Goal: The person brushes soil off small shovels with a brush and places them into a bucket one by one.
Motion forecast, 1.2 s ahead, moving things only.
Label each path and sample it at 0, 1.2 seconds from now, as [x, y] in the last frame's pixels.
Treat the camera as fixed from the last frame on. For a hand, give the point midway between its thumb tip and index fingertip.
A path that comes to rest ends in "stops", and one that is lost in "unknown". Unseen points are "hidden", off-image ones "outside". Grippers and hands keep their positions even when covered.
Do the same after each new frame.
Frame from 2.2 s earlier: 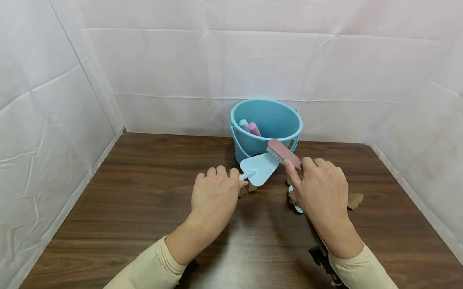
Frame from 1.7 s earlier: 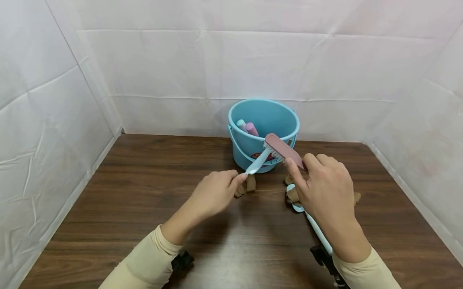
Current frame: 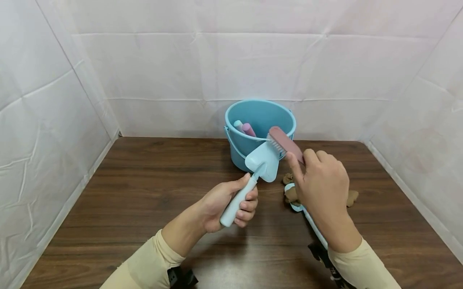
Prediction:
pink scrub brush: [286, 144] [250, 172]
light blue pointed shovel: [255, 177] [246, 184]
right hand: [296, 165] [271, 187]

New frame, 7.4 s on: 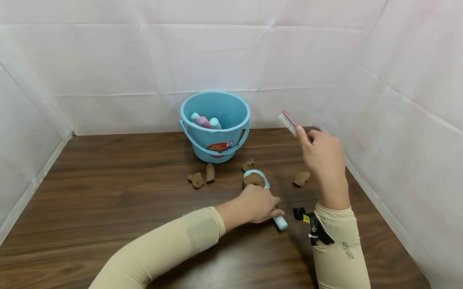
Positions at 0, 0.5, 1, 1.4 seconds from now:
pink scrub brush: [291, 124] [292, 123] [289, 123] [279, 126]
light blue rounded shovel: [265, 186] [263, 183] [258, 183] [251, 187]
left hand: [282, 205] [264, 197] [252, 190] [237, 186]

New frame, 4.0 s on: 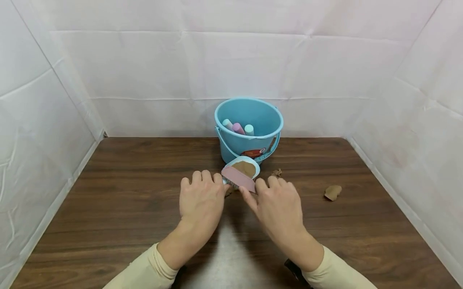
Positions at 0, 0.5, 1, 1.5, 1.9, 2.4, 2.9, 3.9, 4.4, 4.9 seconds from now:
pink scrub brush: [239, 178] [244, 174] [245, 174] [243, 176] [256, 167] [239, 178] [272, 158] [268, 161] [247, 174] [269, 160]
light blue rounded shovel: [237, 169] [233, 176] [232, 176] [232, 176] [233, 177] [235, 174] [238, 180] [238, 177] [235, 178] [240, 179]
flat brown soil clump: [245, 168] [247, 167] [247, 166] [246, 166] [242, 170] [245, 169] [268, 173] [319, 180] stops
right hand: [256, 190] [259, 186] [260, 186] [256, 188] [268, 181] [253, 191] [281, 174] [279, 175] [262, 186] [282, 175]

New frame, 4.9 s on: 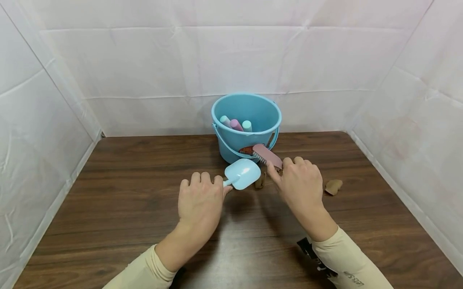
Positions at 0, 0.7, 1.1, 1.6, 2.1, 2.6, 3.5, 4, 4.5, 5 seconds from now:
pink scrub brush: [268, 157] [264, 157] [254, 160] [252, 159] [249, 163] [243, 168] [235, 176] [271, 148] [239, 171] [265, 149]
left hand: [224, 189] [225, 190] [233, 188] [235, 183] [234, 183] [235, 185] stops
right hand: [280, 171] [276, 172] [270, 174] [269, 174] [265, 177] [261, 181] [256, 187] [283, 163] [258, 184] [277, 166]

